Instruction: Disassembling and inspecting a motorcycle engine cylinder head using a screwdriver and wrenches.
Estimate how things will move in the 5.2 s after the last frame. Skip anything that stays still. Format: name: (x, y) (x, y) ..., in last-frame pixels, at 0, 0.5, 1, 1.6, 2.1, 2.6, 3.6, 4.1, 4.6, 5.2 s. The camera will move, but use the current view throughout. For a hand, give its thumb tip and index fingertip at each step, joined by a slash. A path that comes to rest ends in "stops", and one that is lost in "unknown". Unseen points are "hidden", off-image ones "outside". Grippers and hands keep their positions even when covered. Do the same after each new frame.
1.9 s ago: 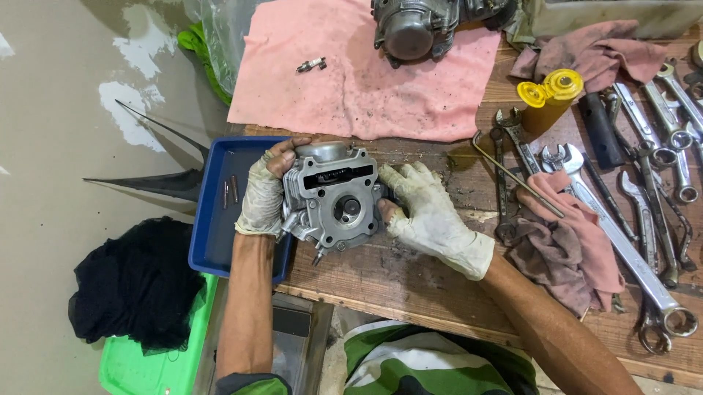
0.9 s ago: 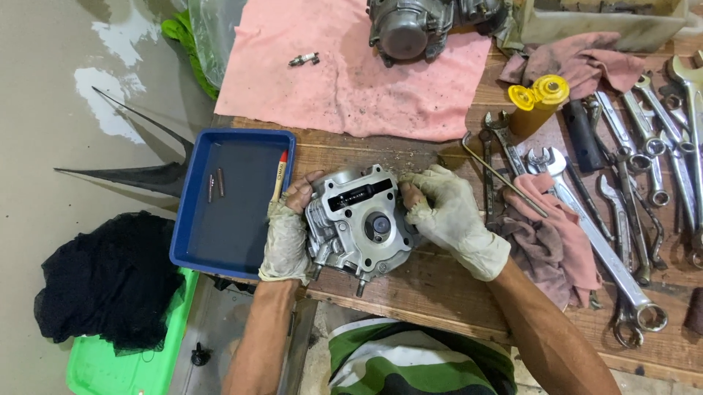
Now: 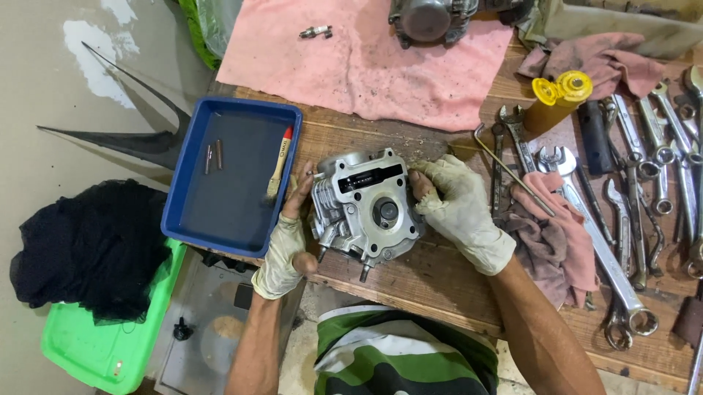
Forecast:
silver cylinder head with open chamber: (366, 207) (364, 208) (366, 206) (365, 213) (375, 212) (372, 208) (366, 223) (374, 218) (376, 208) (372, 210)
left hand: (322, 263)/(314, 176) (338, 279)/(319, 175) (336, 284)/(318, 177) (307, 235)/(325, 181) (310, 240)/(306, 177) (346, 216)/(316, 186) (336, 235)/(310, 199) (355, 211)/(319, 183) (364, 197)/(342, 203) (355, 206)/(326, 188)
right hand: (412, 176)/(409, 172) (411, 175)/(408, 168) (411, 175)/(409, 167) (411, 236)/(415, 210) (412, 250)/(424, 226) (444, 249)/(452, 222) (519, 243)/(518, 217) (529, 242)/(528, 219) (539, 245)/(533, 222) (541, 241)/(533, 219)

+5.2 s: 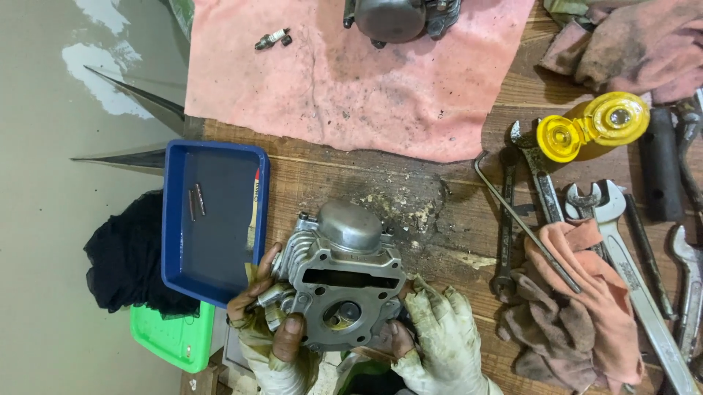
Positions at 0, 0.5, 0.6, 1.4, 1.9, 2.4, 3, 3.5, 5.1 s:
silver cylinder head with open chamber: (341, 283) (340, 289) (337, 289) (339, 290) (353, 289) (364, 277) (341, 297) (342, 296) (355, 275)
left hand: (298, 316)/(276, 275) (297, 308)/(274, 268) (290, 315)/(267, 266) (300, 305)/(276, 254) (302, 297)/(300, 257) (311, 288)/(318, 258) (300, 323)/(282, 290) (311, 326)/(299, 279) (333, 286)/(330, 280)
right hand: (571, 295)/(565, 258) (560, 295)/(556, 257) (557, 292)/(553, 255) (564, 288)/(553, 251) (579, 280)/(563, 244) (586, 270)/(565, 234) (404, 343)/(408, 306) (397, 341)/(397, 304) (378, 339)/(377, 302)

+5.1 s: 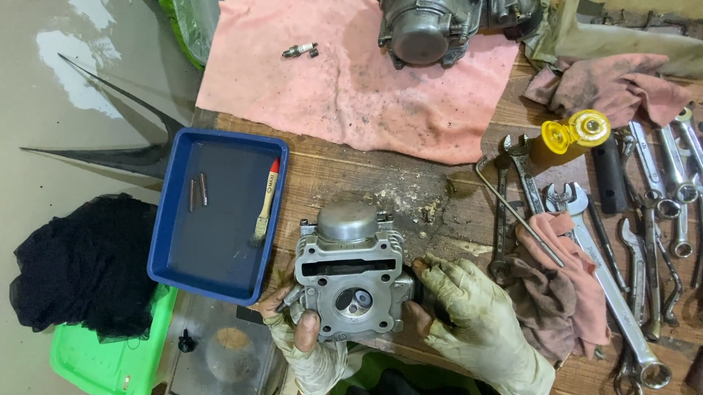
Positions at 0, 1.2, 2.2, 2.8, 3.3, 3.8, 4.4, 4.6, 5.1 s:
silver cylinder head with open chamber: (351, 274) (353, 276) (360, 284) (339, 284) (335, 287) (349, 279) (350, 285) stops
left hand: (311, 298)/(311, 291) (319, 323)/(293, 289) (330, 336)/(298, 307) (302, 327)/(277, 306) (308, 329)/(284, 310) (311, 320)/(297, 288) (310, 313)/(296, 287) (308, 319)/(292, 295) (305, 322)/(292, 301)
right hand: (410, 303)/(415, 264) (419, 300)/(421, 263) (429, 307)/(429, 269) (411, 311)/(411, 273) (409, 313)/(407, 277) (413, 312)/(412, 275) (410, 325)/(414, 282) (412, 320)/(417, 282) (408, 324)/(411, 287)

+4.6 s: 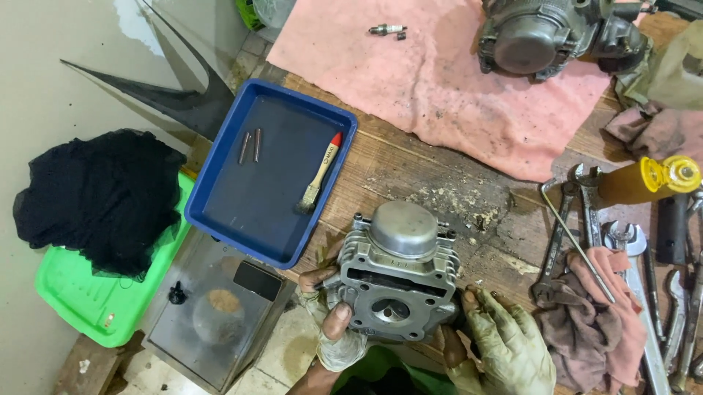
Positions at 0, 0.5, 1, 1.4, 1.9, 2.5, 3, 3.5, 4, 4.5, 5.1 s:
silver cylinder head with open chamber: (395, 280) (397, 283) (399, 269) (403, 269) (394, 261) (400, 274) (400, 256) (400, 269) (400, 260) (405, 249) (416, 251)
left hand: (343, 303)/(328, 276) (344, 306)/(329, 281) (357, 289)/(356, 253) (365, 278)/(352, 243) (350, 268)/(358, 240) (353, 297)/(331, 271) (350, 262)/(343, 234) (354, 282)/(340, 251) (356, 268)/(341, 242) (363, 255)/(347, 235) (369, 260)/(352, 239)
right hand: (452, 329)/(470, 292) (452, 332)/(468, 295) (457, 319)/(471, 284) (464, 319)/(476, 285) (453, 321)/(466, 283) (468, 319)/(475, 284) (473, 315)/(481, 283) (467, 318)/(476, 283) (466, 310)/(472, 271) (450, 304)/(457, 255) (396, 67)/(378, 48)

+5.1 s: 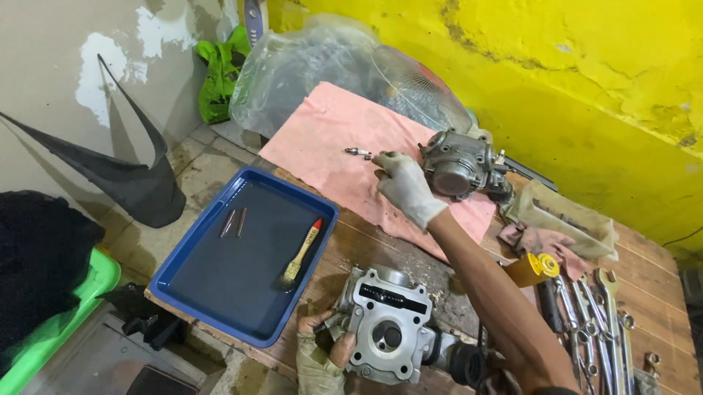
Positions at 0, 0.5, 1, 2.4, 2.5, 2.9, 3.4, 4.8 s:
silver cylinder head with open chamber: (390, 325) (388, 330) (389, 329) (389, 327) (388, 324) (382, 321) (372, 324) (369, 352)
left hand: (350, 335)/(327, 317) (351, 341)/(329, 321) (351, 340)/(329, 320) (353, 330)/(333, 314) (355, 331)/(335, 315) (357, 339)/(338, 326) (360, 351)/(318, 329) (326, 389)/(319, 365)
right hand: (384, 177)/(371, 163) (377, 162)/(371, 161) (373, 161)/(368, 160) (419, 285)/(404, 273) (418, 299)/(398, 284) (407, 326)/(388, 309) (403, 329)/(364, 306) (374, 367)/(364, 348)

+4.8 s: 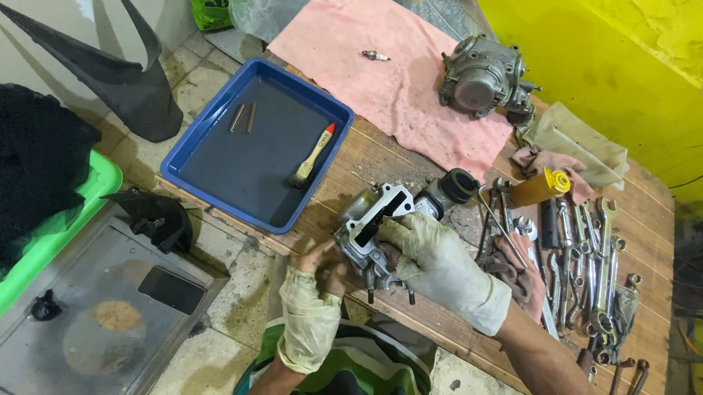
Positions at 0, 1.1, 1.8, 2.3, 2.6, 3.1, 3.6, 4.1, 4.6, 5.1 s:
silver cylinder head with open chamber: (382, 236) (406, 230) (413, 226) (408, 232) stops
thin bent metal rod: (501, 227) (501, 227) (498, 209) (501, 203) (493, 196) (405, 264) (406, 270) stops
left hand: (338, 268)/(332, 246) (387, 229)/(381, 210) (390, 229)/(391, 224) (381, 234)/(380, 216) (380, 239)/(356, 200) stops
right hand: (386, 248)/(378, 231) (506, 230)/(512, 213) (512, 234)/(515, 234) (511, 239)/(517, 239) (508, 254)/(521, 234) (442, 316)/(444, 280) (453, 290)/(434, 285) (445, 328)/(444, 286) (443, 325)/(443, 284) (440, 323)/(441, 287)

